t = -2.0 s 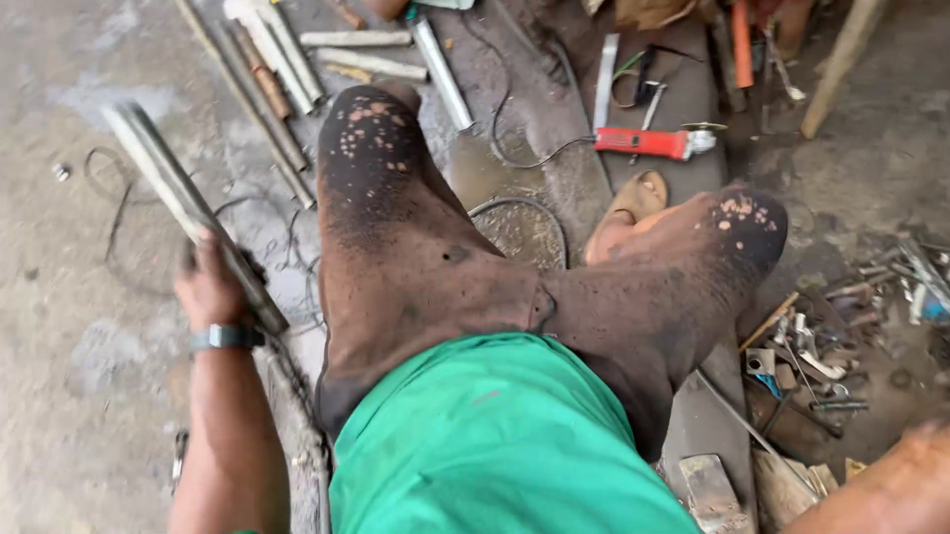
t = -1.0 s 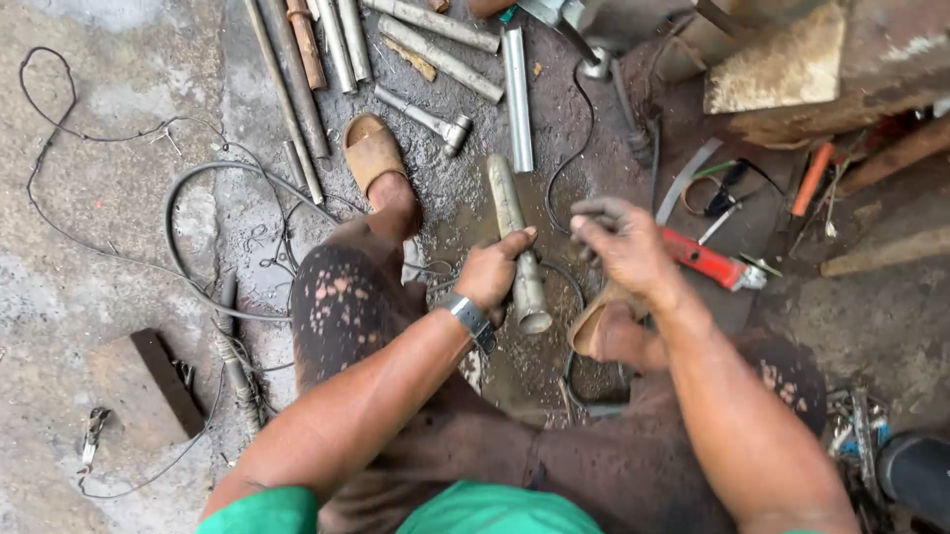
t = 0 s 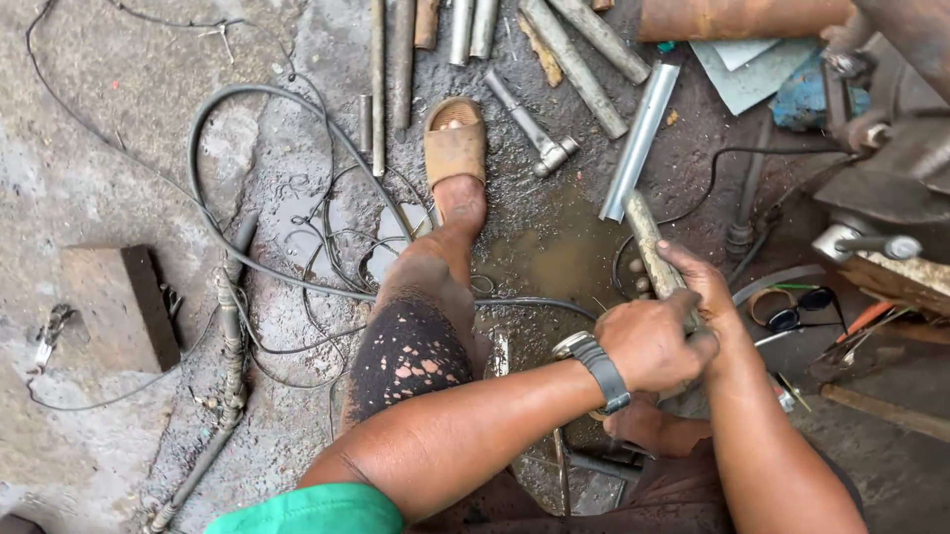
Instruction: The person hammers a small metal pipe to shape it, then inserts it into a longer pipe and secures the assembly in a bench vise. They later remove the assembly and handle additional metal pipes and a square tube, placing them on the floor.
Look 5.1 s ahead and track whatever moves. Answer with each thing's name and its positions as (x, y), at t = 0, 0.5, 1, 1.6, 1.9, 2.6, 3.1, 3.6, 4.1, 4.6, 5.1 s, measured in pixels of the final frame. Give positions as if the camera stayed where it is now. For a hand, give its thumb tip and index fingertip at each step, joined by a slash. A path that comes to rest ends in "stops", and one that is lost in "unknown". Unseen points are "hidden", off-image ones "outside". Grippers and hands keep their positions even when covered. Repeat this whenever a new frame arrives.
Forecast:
short galvanized pipe: (663, 274) (558, 189) (556, 126) (546, 64) (540, 87) stops
shiny split metal pipe channel: (640, 142) (640, 142) (640, 142) (640, 142) (640, 142) (647, 141) (646, 146) (635, 254) (675, 284) (702, 301) (722, 299)
left hand: (713, 339)/(694, 298) (720, 240)/(731, 222) (686, 215)/(704, 191) (700, 206)/(714, 190) (716, 229)/(725, 207) (726, 280)/(741, 261) (715, 289)/(716, 269) (664, 234)/(642, 228) (696, 244)/(639, 212) (636, 222)/(716, 270) (652, 219)/(637, 225)
right hand: (648, 250)/(647, 249) (570, 237)/(575, 221) (561, 193)/(583, 167) (602, 110)/(639, 83) (593, 250)/(601, 247) (613, 210)/(633, 205) (609, 206)/(652, 202) (637, 301)/(660, 280) (662, 371)/(718, 329) (665, 374)/(683, 316) (685, 370)/(715, 327)

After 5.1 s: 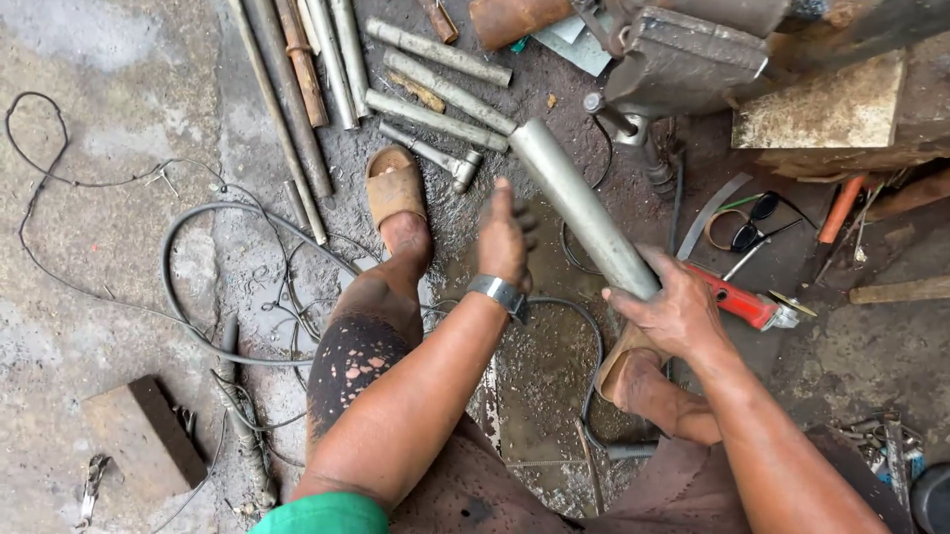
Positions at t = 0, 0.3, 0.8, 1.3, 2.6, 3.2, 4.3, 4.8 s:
shiny split metal pipe channel: (591, 220) (532, 211) (420, 162) (307, 154) (250, 138) (168, 156) (450, 182) (449, 199)
long dark steel pipe: (292, 92) (292, 92) (292, 92) (292, 92) (292, 92) (292, 92) (292, 92) (288, 138)
short rusty pipe: (720, 12) (720, 12) (720, 12) (720, 12) outside hidden (482, 93) (482, 93)
left hand: (502, 177)/(514, 191) (552, 178)/(541, 187) (476, 142)/(461, 152) (395, 131)/(387, 135) (403, 138)/(394, 154) (376, 150)/(384, 167) (318, 185)/(308, 186) (326, 170)/(307, 171)
right hand: (614, 302)/(629, 253) (601, 275)/(608, 234) (737, 173)/(742, 83) (778, 173)/(767, 84) outside (490, 145)/(489, 128) (551, 288)/(574, 261) (560, 314)/(577, 273)

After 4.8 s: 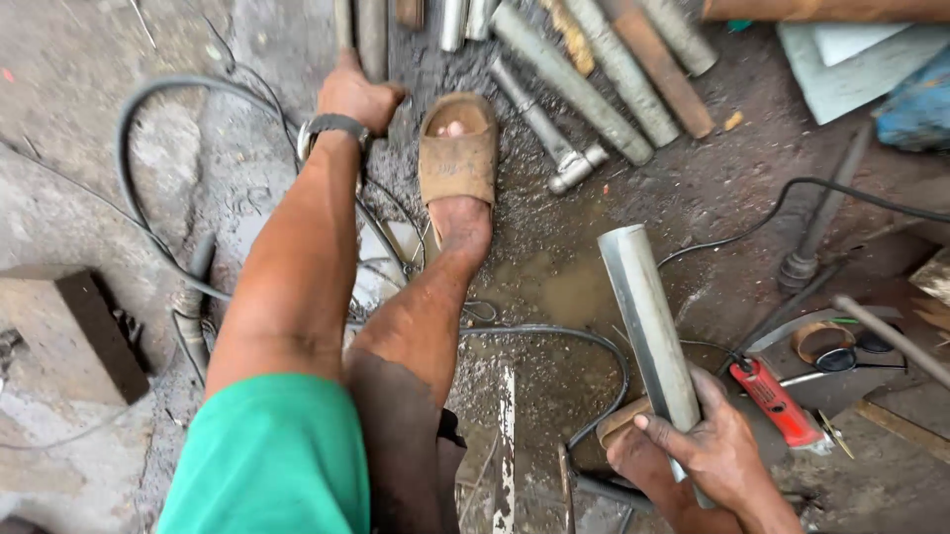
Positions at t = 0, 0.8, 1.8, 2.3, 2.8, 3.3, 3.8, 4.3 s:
shiny split metal pipe channel: (652, 344) outside hidden outside outside outside outside outside
long dark steel pipe: (373, 42) hidden outside outside outside outside outside hidden
left hand: (398, 87)/(368, 73) outside outside outside unknown
right hand: (645, 421)/(675, 365) outside unknown

